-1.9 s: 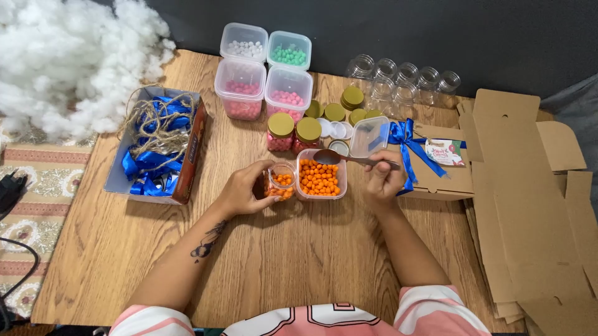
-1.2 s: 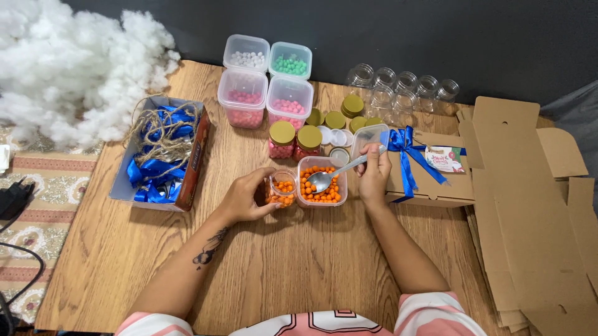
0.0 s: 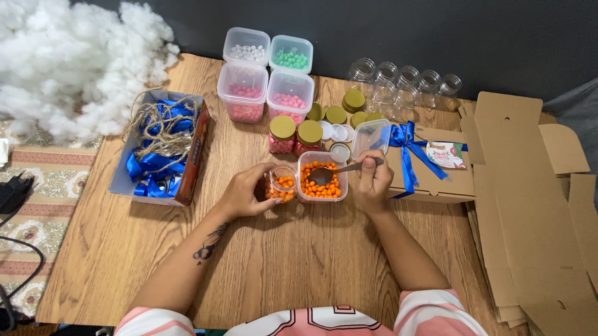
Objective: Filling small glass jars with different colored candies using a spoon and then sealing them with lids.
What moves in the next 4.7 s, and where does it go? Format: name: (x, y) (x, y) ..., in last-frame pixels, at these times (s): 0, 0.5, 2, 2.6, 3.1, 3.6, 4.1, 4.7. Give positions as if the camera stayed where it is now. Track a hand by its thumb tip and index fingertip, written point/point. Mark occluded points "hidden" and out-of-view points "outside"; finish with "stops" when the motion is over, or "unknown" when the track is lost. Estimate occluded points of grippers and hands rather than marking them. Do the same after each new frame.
right hand: (372, 158)/(358, 164) (377, 141)/(362, 150) (374, 156)/(360, 165) (386, 138)/(371, 147) (368, 154)/(360, 158) (378, 149)/(363, 159) (376, 141)/(363, 151) (384, 146)/(371, 152)

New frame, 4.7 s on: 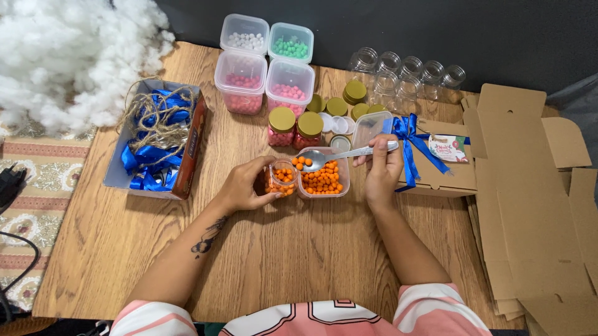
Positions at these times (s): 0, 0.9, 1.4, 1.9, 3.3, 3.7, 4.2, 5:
right hand: (386, 139)/(373, 145) (365, 155)/(355, 157) (378, 134)/(366, 142) (386, 135)/(374, 143) (389, 129)/(376, 138) (378, 136)/(370, 142) (362, 167)/(356, 160) (377, 133)/(364, 142)

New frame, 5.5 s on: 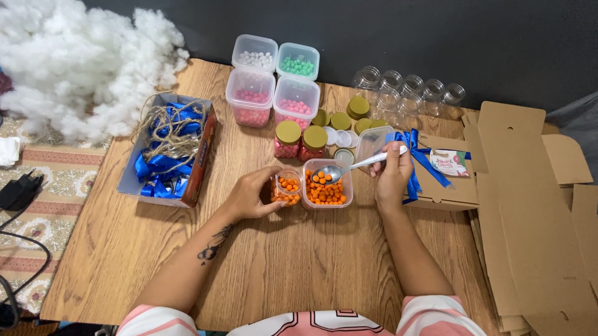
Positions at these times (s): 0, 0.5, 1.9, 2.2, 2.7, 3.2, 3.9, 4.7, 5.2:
metal spoon: (360, 164) (359, 172) (355, 164) (343, 165) (346, 185) (356, 185) (341, 172) (347, 174) (351, 169)
right hand: (397, 143)/(384, 150) (387, 170)/(377, 168) (395, 145)/(381, 152) (383, 162)/(371, 160) (371, 184)/(361, 184) (396, 177)/(381, 181) (380, 171)/(367, 172) (384, 146)/(365, 156) (389, 140)/(370, 151)

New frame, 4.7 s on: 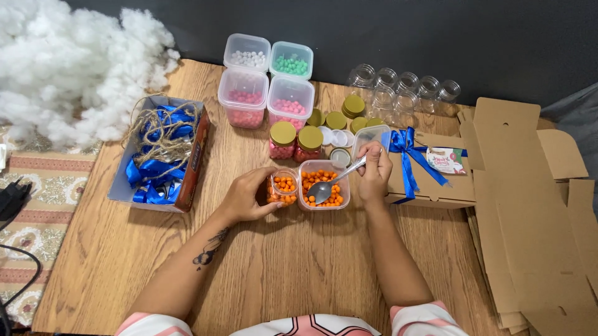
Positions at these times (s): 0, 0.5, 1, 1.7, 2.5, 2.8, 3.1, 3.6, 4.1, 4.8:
metal spoon: (343, 175) (347, 169) (338, 162) (344, 174) (340, 172) (340, 173) (350, 168) (357, 166) (345, 168) (347, 169)
right hand: (380, 146)/(361, 156) (384, 140)/(366, 150) (385, 156)/(365, 154) (352, 177)/(341, 172) (372, 141)/(359, 153) (368, 141)/(355, 152) (389, 137)/(372, 148) (403, 161)/(382, 163) (374, 145)/(361, 157) (387, 142)/(371, 150)

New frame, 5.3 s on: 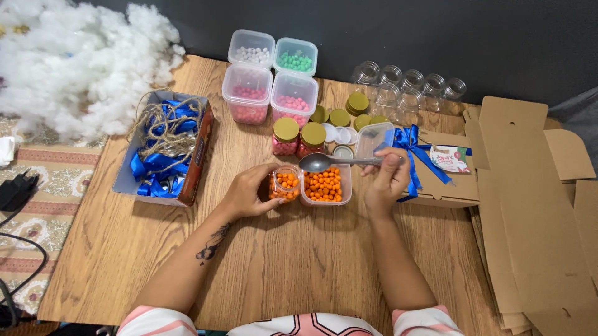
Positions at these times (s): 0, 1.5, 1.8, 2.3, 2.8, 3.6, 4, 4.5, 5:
metal spoon: (349, 161) (345, 166) (351, 171) (343, 177) (359, 164) (342, 177) (345, 176) (342, 165) (346, 173)
right hand: (399, 154)/(380, 154) (390, 154)/(374, 158) (378, 160)/(365, 165) (378, 148)/(361, 159) (410, 145)/(389, 151) (378, 153)/(362, 163) (384, 145)/(367, 156) (387, 153)/(372, 157) (376, 157)/(362, 165)

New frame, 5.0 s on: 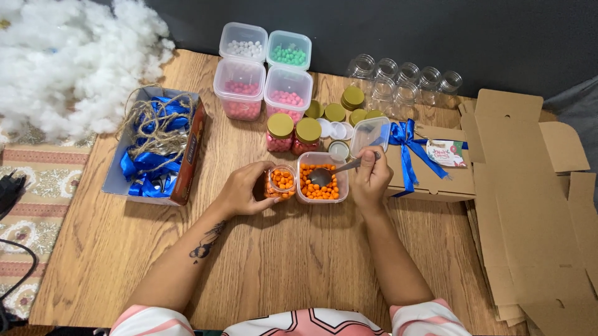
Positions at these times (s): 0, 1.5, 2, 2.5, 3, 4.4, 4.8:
metal spoon: (342, 168) (349, 168) (342, 170) (355, 164) (349, 162) (353, 164) (353, 165)
right hand: (373, 151)/(359, 159) (382, 157)/(368, 160) (376, 145)/(360, 156) (402, 141)/(383, 149) (393, 160)/(378, 160) (403, 144)/(385, 151) (398, 165)/(381, 163)

